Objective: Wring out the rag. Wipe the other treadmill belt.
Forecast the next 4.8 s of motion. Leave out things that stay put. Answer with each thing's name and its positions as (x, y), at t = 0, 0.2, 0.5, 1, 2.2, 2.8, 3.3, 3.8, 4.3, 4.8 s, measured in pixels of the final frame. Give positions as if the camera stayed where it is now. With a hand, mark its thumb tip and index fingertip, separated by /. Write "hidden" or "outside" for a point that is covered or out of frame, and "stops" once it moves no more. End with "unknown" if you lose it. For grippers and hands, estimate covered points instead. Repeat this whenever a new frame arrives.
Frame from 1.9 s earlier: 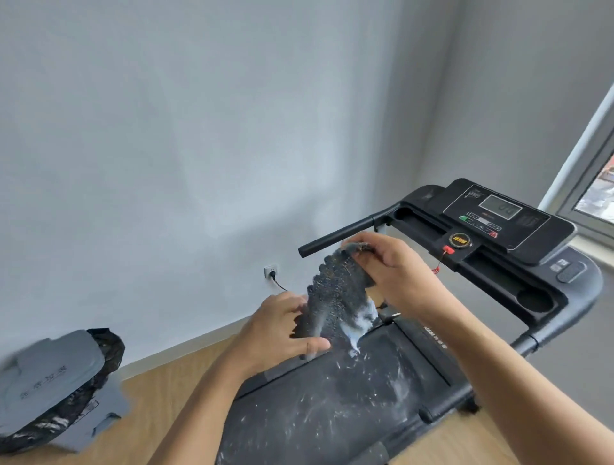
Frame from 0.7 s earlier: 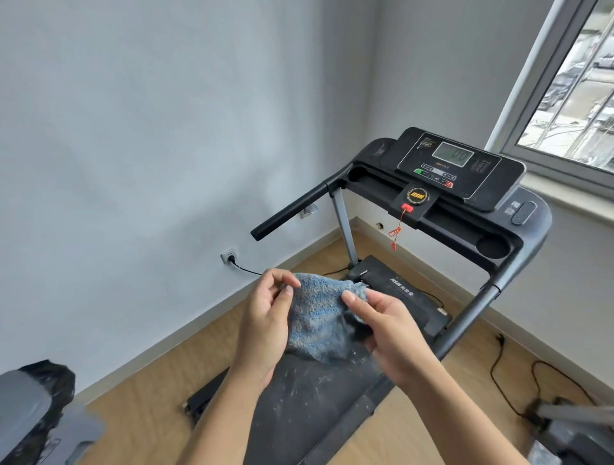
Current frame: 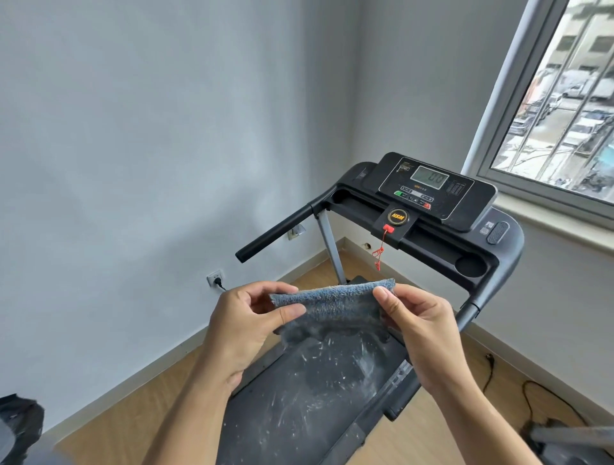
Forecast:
blue-grey rag: (333, 307) (345, 290) (355, 278) (359, 291) (360, 268) (308, 261) (335, 279) (340, 316) (350, 304) (346, 315)
left hand: (303, 309)/(296, 292) (313, 288)/(300, 284) (326, 254)/(318, 257) (330, 272)/(333, 271) (350, 262)/(355, 252) (303, 257)/(304, 254) (327, 276)/(330, 277) (335, 311)/(337, 312) (330, 307)/(331, 305) (324, 315)/(327, 307)
right hand: (378, 291)/(370, 294) (392, 283)/(388, 291) (403, 235)/(401, 254) (377, 253)/(388, 245) (360, 273)/(365, 272) (318, 256)/(320, 255) (343, 273)/(344, 275) (345, 312)/(346, 314) (348, 308)/(350, 306) (330, 314)/(343, 311)

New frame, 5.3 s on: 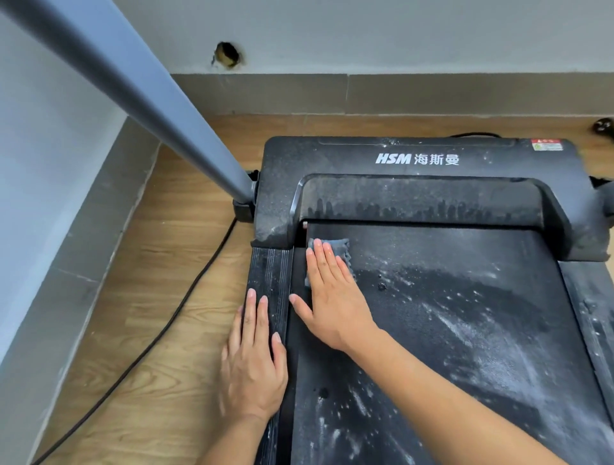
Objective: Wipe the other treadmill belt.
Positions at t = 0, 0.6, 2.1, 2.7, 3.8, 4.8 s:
blue-grey rag: (329, 258) (337, 254) (392, 337) (432, 294) (442, 258) (481, 250)
left hand: (276, 337)/(264, 299) (274, 336)/(262, 299) (288, 338)/(262, 297) (287, 339)/(262, 299) (286, 328)/(261, 299) (292, 330)/(264, 299)
right hand: (294, 292)/(315, 249) (299, 299)/(322, 247) (369, 391)/(380, 324) (424, 369)/(415, 294) (400, 283)/(424, 239) (442, 292)/(460, 241)

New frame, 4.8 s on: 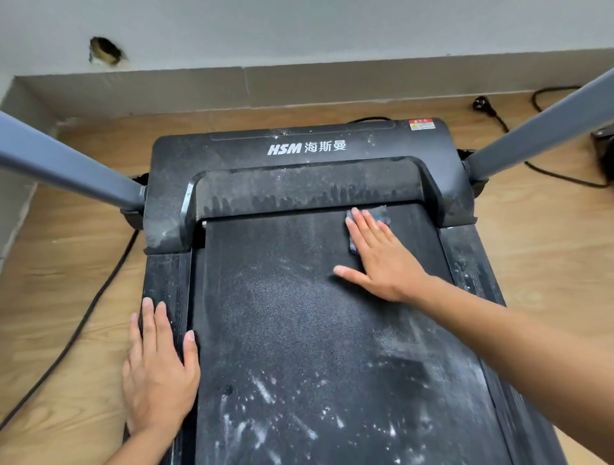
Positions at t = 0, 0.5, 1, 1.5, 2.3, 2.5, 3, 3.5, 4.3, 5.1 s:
blue-grey rag: (367, 227) (393, 267) (381, 294) (419, 309) (414, 284) (405, 233) (360, 259) (376, 267) (402, 237) (258, 238)
right hand: (337, 272)/(352, 221) (367, 317)/(375, 257) (366, 355)/(366, 287) (394, 363)/(403, 299) (381, 334)/(396, 270) (364, 263)/(389, 218) (327, 301)/(345, 247) (379, 268)/(369, 237) (399, 258)/(406, 228) (202, 261)/(247, 221)

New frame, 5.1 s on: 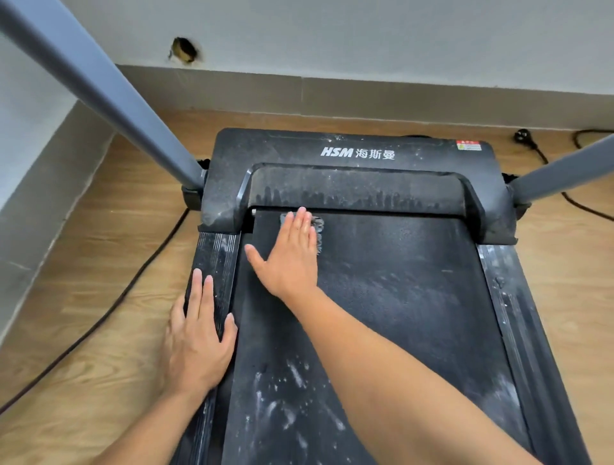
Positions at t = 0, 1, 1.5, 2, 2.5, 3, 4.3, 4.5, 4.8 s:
blue-grey rag: (304, 230) (423, 233) (279, 236) (463, 264) (298, 276) (414, 280) (282, 265) (397, 284) (472, 317)
left hand: (229, 314)/(205, 278) (231, 319)/(209, 281) (230, 316)/(209, 280) (229, 315)/(208, 281) (231, 319)/(211, 283) (225, 311)/(209, 282) (210, 305)/(197, 277) stops
right hand: (252, 244)/(296, 213) (357, 226)/(414, 222) (238, 281)/(267, 235) (410, 275)/(456, 257) (279, 337)/(294, 277) (352, 298)/(403, 270) (248, 318)/(274, 274) (355, 323)/(385, 285) (443, 358)/(468, 314)

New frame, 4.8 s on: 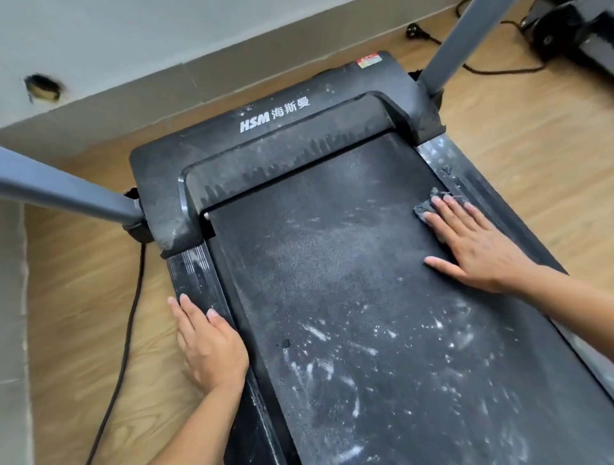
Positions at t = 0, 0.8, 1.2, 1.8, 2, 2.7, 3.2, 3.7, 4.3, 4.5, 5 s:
blue-grey rag: (436, 208) (268, 251) (304, 306) (299, 312) (300, 319) (335, 340) (369, 357) (323, 361) (346, 357) (352, 361) (343, 377)
left hand: (209, 314)/(186, 299) (245, 368)/(207, 353) (254, 409)/(216, 396) (252, 406)/(216, 391) (252, 406)/(214, 391) (332, 388)/(292, 344) (310, 363)/(321, 349) (255, 355)/(271, 356) (318, 373)/(244, 330) (316, 366)/(299, 342) (327, 372)/(320, 378)
right hand: (428, 254)/(433, 208) (269, 299)/(253, 245) (292, 358)/(284, 298) (292, 302)/(285, 283) (291, 301)/(292, 293) (322, 307)/(332, 310) (357, 309)/(350, 321) (355, 375)/(328, 340) (350, 332)/(338, 321) (353, 322)/(336, 278) (360, 397)/(342, 360)

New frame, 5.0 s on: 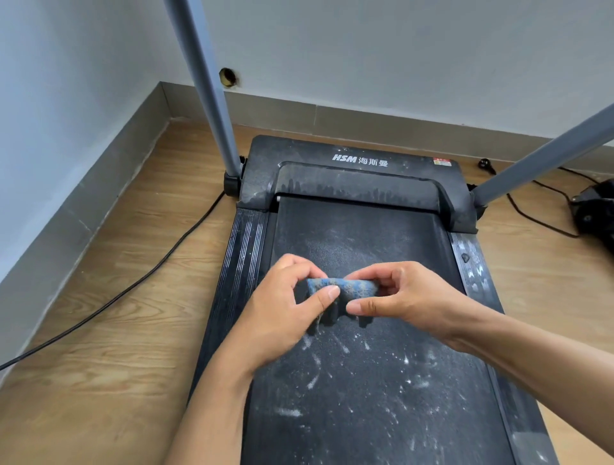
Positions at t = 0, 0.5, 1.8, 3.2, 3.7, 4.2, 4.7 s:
blue-grey rag: (342, 295) (321, 265) hidden (302, 436) (289, 382) (297, 362) (316, 405)
left hand: (334, 287)/(327, 289) (231, 310)/(217, 303) (220, 332)/(207, 327) stops
right hand: (348, 307)/(345, 289) (318, 272)/(326, 268) (266, 348)/(275, 311) outside/(296, 425) (292, 376)/(296, 366) (312, 372)/(307, 364) (331, 390)/(320, 364)

